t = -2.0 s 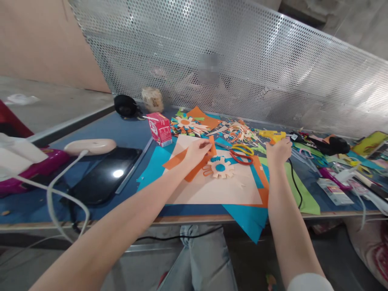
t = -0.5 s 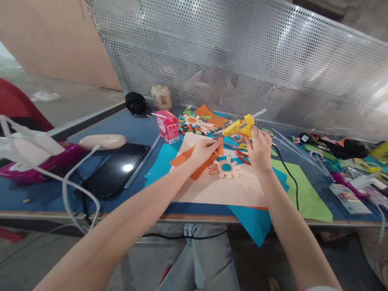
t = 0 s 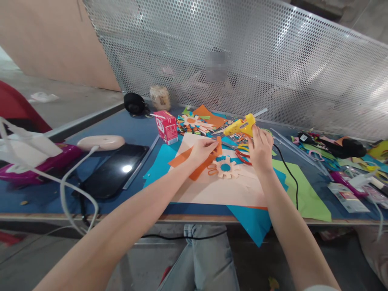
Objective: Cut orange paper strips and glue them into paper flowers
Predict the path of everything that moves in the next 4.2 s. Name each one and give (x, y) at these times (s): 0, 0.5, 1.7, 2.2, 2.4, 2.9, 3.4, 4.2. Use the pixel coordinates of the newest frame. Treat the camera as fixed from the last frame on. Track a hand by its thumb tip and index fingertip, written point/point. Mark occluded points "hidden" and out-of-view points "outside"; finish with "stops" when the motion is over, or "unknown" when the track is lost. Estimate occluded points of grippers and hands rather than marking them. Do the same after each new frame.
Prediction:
yellow hot glue gun: (243, 126) (246, 125) (278, 152) stops
orange paper strip: (219, 145) (220, 145) (218, 144) (216, 142) (222, 150) (221, 153) (222, 145) (209, 134)
peach paper flower with blue center: (225, 167) (225, 167) (225, 169) (234, 150) (234, 145) (232, 141) (241, 137) (240, 138)
left hand: (219, 143)/(219, 147) (221, 142)/(220, 145) (219, 142)/(218, 143) (217, 138)/(217, 140) (223, 146)/(223, 147) (225, 148)/(225, 149) (224, 146)/(224, 147) (212, 135)/(211, 131)
right hand: (249, 137)/(249, 125) (249, 138)/(252, 125) (228, 159)/(224, 154) (244, 144)/(244, 140) (245, 142)/(247, 138) (240, 142)/(244, 136) (243, 141)/(249, 141) (243, 142)/(247, 140)

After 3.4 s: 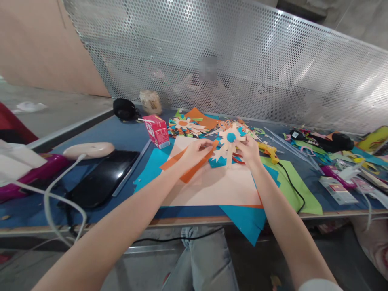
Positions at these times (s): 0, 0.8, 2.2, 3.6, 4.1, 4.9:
orange paper strip: (213, 145) (200, 136) (195, 124) (202, 133) (186, 117) (151, 102)
peach paper flower with blue center: (231, 137) (230, 138) (232, 139) (219, 150) (211, 155) (218, 149)
left hand: (215, 147)/(216, 147) (203, 137)/(201, 133) (203, 132)/(200, 123) (202, 137)/(204, 113) (192, 122)/(186, 101) (155, 104)/(148, 90)
right hand: (234, 141)/(240, 141) (233, 141)/(237, 139) (233, 150)/(225, 151) (225, 154)/(218, 158) (216, 155)/(223, 154) (221, 150)/(227, 149)

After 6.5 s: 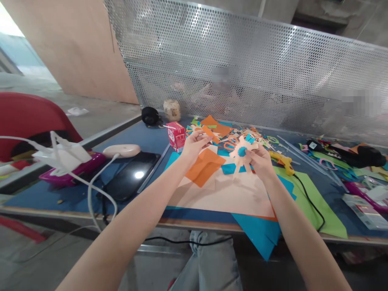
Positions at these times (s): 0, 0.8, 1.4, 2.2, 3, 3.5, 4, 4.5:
orange paper strip: (210, 133) (216, 145) (216, 148) (218, 144) stops
peach paper flower with blue center: (242, 151) (229, 165) (229, 165) (232, 160) (230, 165) stops
left hand: (213, 138)/(207, 133) (220, 148)/(216, 145) (221, 151)/(216, 147) (221, 150)/(215, 148) (224, 151)/(216, 148) stops
right hand: (246, 150)/(248, 150) (231, 162)/(233, 163) (231, 162)/(233, 163) (235, 159)/(241, 160) (232, 163)/(235, 161) (233, 163)/(234, 162) (232, 162)/(238, 165) (232, 161)/(240, 165)

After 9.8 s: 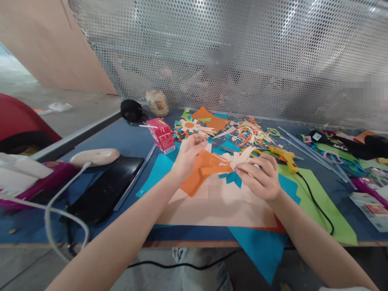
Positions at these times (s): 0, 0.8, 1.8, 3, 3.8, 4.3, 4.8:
yellow hot glue gun: (285, 155) (285, 155) (285, 155) (285, 155) (285, 155) (283, 155) (297, 144)
orange paper strip: (215, 166) (212, 161) (251, 135) (225, 146) (220, 180) (221, 173) (223, 167)
peach paper flower with blue center: (236, 162) (232, 162) (241, 157) (230, 171) (222, 154) (217, 146) (214, 143)
right hand: (239, 170)/(237, 176) (235, 175)/(229, 180) (246, 154)/(251, 162) (231, 163)/(244, 171) (240, 163)/(230, 155) (279, 159)/(294, 158) (297, 155)/(305, 149)

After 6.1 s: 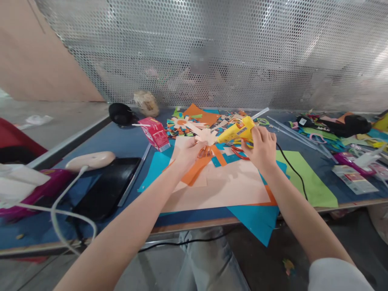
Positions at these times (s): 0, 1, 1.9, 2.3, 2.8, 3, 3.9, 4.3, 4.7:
yellow hot glue gun: (241, 129) (236, 130) (270, 141) (274, 143) stops
orange paper strip: hidden (216, 154) (220, 158) (225, 172) (239, 118) (226, 145) (224, 159) (223, 160) (219, 159)
peach paper flower with blue center: hidden (204, 136) (211, 139) (221, 149) (228, 142) (229, 151) (228, 146) stops
right hand: (244, 140)/(247, 129) (245, 140)/(244, 128) (268, 142)/(282, 138) (230, 150)/(223, 142) (230, 148)/(231, 155) (232, 151)/(229, 150) (238, 147)/(231, 146) stops

